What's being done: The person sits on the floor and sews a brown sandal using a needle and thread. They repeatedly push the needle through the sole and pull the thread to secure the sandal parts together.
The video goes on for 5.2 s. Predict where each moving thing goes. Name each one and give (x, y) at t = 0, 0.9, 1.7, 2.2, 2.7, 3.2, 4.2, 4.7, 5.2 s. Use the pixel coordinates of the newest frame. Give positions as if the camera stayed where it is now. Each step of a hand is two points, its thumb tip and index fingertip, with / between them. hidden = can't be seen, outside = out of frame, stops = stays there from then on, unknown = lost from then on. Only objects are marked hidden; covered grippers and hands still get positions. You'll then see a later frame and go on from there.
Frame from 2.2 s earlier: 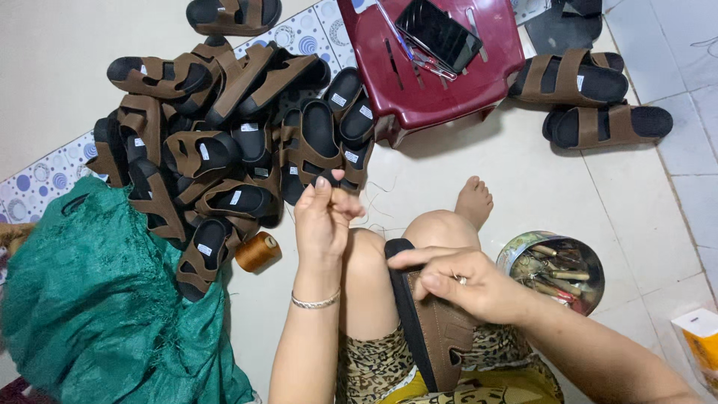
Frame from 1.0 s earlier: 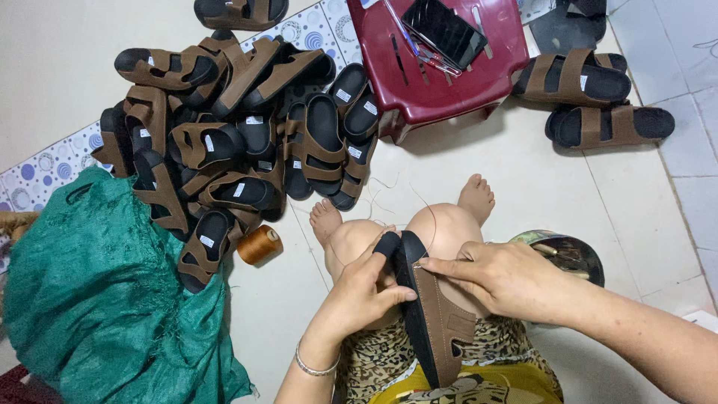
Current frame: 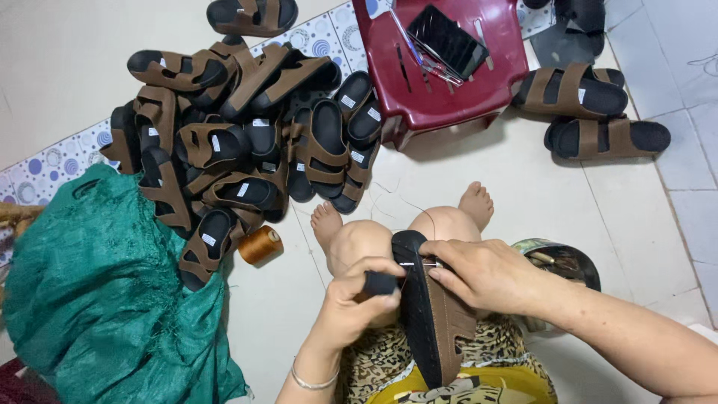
brown sandal with black sole: (432, 314) (431, 311) (433, 314) (435, 316) (432, 314) (434, 312) (427, 303) (422, 285) (422, 285)
wooden-handled sewing awl: (429, 265) (476, 263) (469, 238) (453, 258) (555, 256) (466, 268) (460, 267) (537, 182) hidden
strand of brown thread: (427, 222) (433, 226) (429, 226) (433, 236) (460, 271) (441, 265) (386, 234) (457, 248) (454, 246)
left hand: (398, 298)/(399, 284) (365, 258)/(354, 231) (414, 252)/(406, 258) (415, 249)/(400, 261) (404, 243)/(397, 242) (404, 287)/(413, 288) (362, 172)/(374, 174) (299, 216)/(282, 212) (366, 231)/(364, 223)
right hand: (434, 274)/(422, 248) (451, 272)/(434, 262) (451, 241)/(439, 214) (468, 279)/(444, 254) (557, 264)/(535, 236) (450, 275)/(465, 276) (436, 252)/(444, 275) (512, 170)/(510, 189) (445, 93)/(442, 80)

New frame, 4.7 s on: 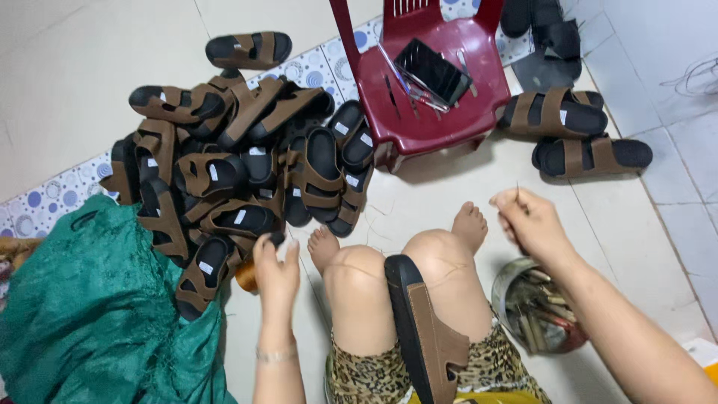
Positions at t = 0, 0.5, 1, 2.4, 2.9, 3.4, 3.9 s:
brown sandal with black sole: (426, 331) (426, 331) (426, 331) (416, 364) (416, 367) (415, 359) (418, 353)
red-handled thread snips: (430, 102) (421, 93) (438, 111) (405, 370) (389, 384) (403, 364) (417, 331)
strand of brown thread: (449, 272) (446, 271) (446, 271) (372, 285) (343, 281) (330, 282) (338, 282)
left hand: (294, 243)/(277, 239) (359, 257)/(357, 249) (360, 261)/(357, 273) (376, 286)/(369, 300) (383, 285)/(378, 304) (363, 299)/(369, 300) (380, 307)/(370, 320)
right hand: (498, 194)/(498, 213) (432, 120)/(430, 108) (443, 131)/(443, 122) (405, 315)/(410, 289) (404, 311)/(415, 294) (414, 288)/(412, 287) (436, 274)/(430, 270)

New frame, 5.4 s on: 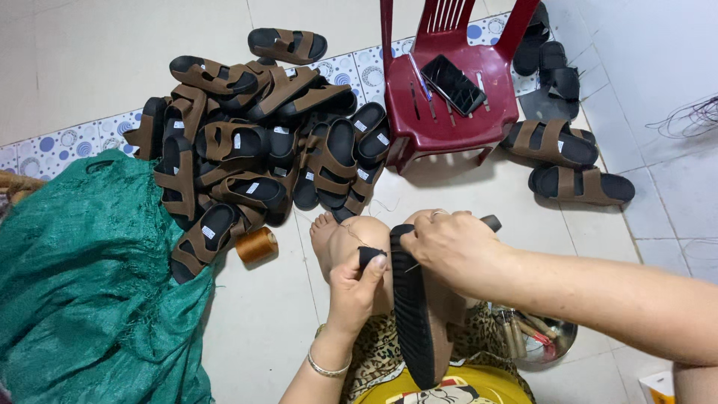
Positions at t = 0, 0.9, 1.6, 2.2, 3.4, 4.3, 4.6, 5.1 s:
brown sandal with black sole: (424, 309) (428, 282) (393, 232) (411, 259) stops
wooden-handled sewing awl: (485, 227) hidden hidden hidden (443, 310) (457, 312) (467, 315) (467, 315)
strand of brown thread: (353, 236) hidden hidden (361, 248) (378, 278) (371, 280) (369, 280) (355, 306)
left hand: (383, 258)/(382, 276) (451, 231)/(411, 224) (400, 268)/(379, 246) (209, 276)/(212, 270) (430, 341)/(396, 306) (434, 372)/(413, 301) (296, 232)/(319, 245) (396, 332)/(394, 329)
right hand: (427, 247)/(424, 245) (440, 134)/(449, 125) (526, 244)/(523, 233) (471, 306)/(447, 276) (452, 329)/(438, 316) (445, 318)/(431, 327) (532, 366)/(509, 387) (423, 316)/(406, 325)

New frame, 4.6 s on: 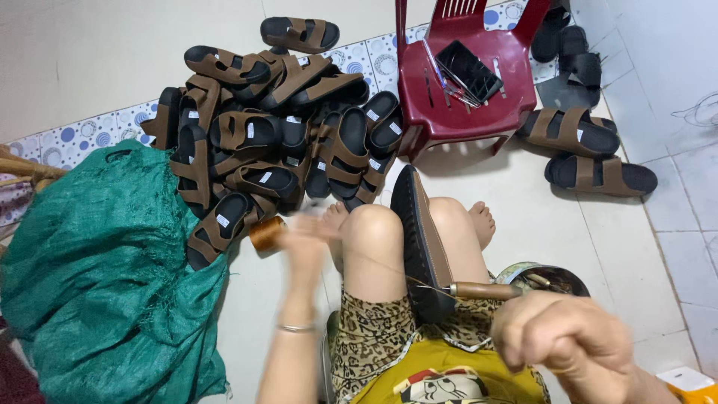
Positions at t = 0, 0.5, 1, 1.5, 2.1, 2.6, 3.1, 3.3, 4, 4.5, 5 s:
wooden-handled sewing awl: (480, 291) (480, 291) (480, 291) (442, 276) (456, 275) (460, 277) (545, 269) (519, 278) (666, 248) (495, 289) (645, 311)
strand of brown thread: (381, 266) (369, 289) (430, 286) (402, 285) (373, 283) (373, 286) (460, 289) (396, 288) (395, 292) (385, 293) (388, 285)
left hand: (310, 218)/(332, 230) (409, 315)/(407, 312) (413, 305)/(414, 295) (339, 283)/(345, 258) (420, 292)/(408, 261) (427, 304)/(418, 271) (383, 286)/(373, 264) (360, 276)/(347, 252) (336, 283)/(335, 266) (333, 276)/(327, 259) (311, 268)/(306, 255)
right hand: (551, 342)/(527, 364) (438, 298)/(420, 307) (477, 269)/(465, 283) (442, 296)/(437, 267) (459, 300)/(446, 279) (455, 299)/(444, 277) (521, 292)/(500, 261) (499, 277)/(493, 296) (663, 238)/(664, 254) (474, 313)/(468, 288) (647, 271)/(635, 289)

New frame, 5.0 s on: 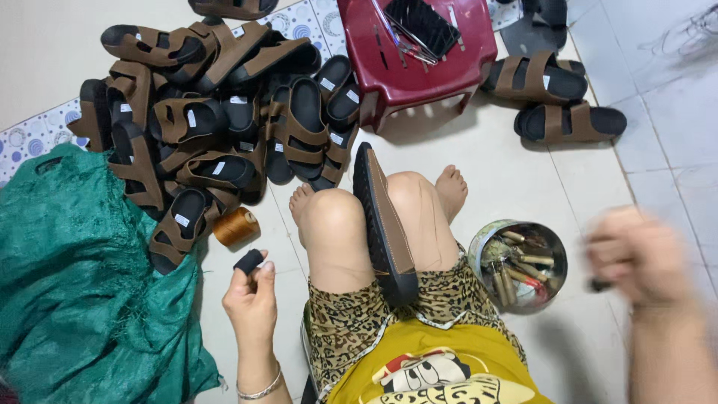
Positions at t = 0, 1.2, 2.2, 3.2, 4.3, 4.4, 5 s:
brown sandal with black sole: (385, 224) (386, 226) (381, 222) (372, 216) (381, 217) stops
wooden-handled sewing awl: (602, 281) hidden (438, 275) hidden (455, 271) (460, 260) (450, 259)
strand of brown thread: (353, 270) (326, 287) (326, 287) (326, 287) (346, 276) stops
left hand: (267, 266)/(261, 253) (419, 306)/(379, 254) (409, 304)/(376, 248) (410, 297)/(367, 246) (423, 304)/(420, 313) (424, 294)/(420, 309) (419, 295)/(419, 305)
right hand: (609, 228)/(598, 247) (534, 255)/(518, 238) (440, 289)/(415, 277) (403, 280)/(407, 266) (437, 280)/(424, 280) (438, 265)/(437, 281) (422, 263)/(417, 265)

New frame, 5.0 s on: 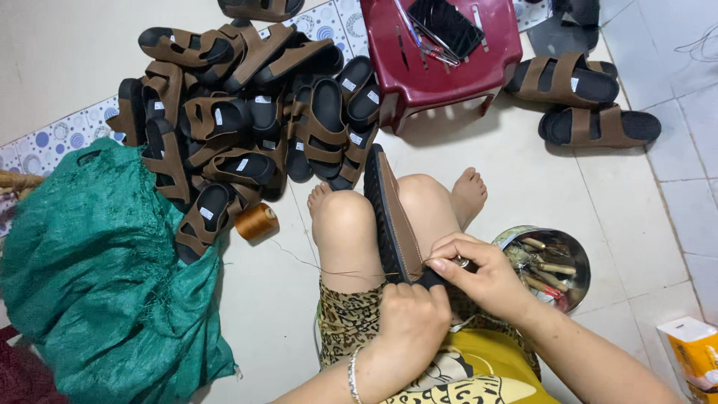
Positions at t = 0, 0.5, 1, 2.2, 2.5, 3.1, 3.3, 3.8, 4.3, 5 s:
wooden-handled sewing awl: (462, 263) (430, 290) (595, 189) (615, 181) (621, 178) (472, 307) (446, 281) (495, 200) (442, 270) (452, 271)
strand of brown thread: (357, 274) (345, 272) (450, 269) (362, 284) (462, 254) (351, 250) (353, 262) (350, 267) (432, 230) (432, 230)
left hand: (430, 297)/(430, 306) (391, 297)/(390, 310) (375, 302)/(366, 327) (393, 301)/(391, 294) (378, 313)/(356, 335) (304, 220)/(310, 211) (284, 216)/(295, 208) (284, 234)/(290, 237) (405, 298)/(387, 252) (420, 294)/(387, 242)
right hand: (434, 265)/(429, 266) (409, 295)/(399, 292) (573, 181)/(567, 175) (419, 279)/(408, 275) (607, 173)/(605, 164) (436, 309)/(441, 320) (418, 278)/(406, 295) (475, 201)/(475, 180) (445, 281)/(412, 264) (453, 294)/(421, 268)

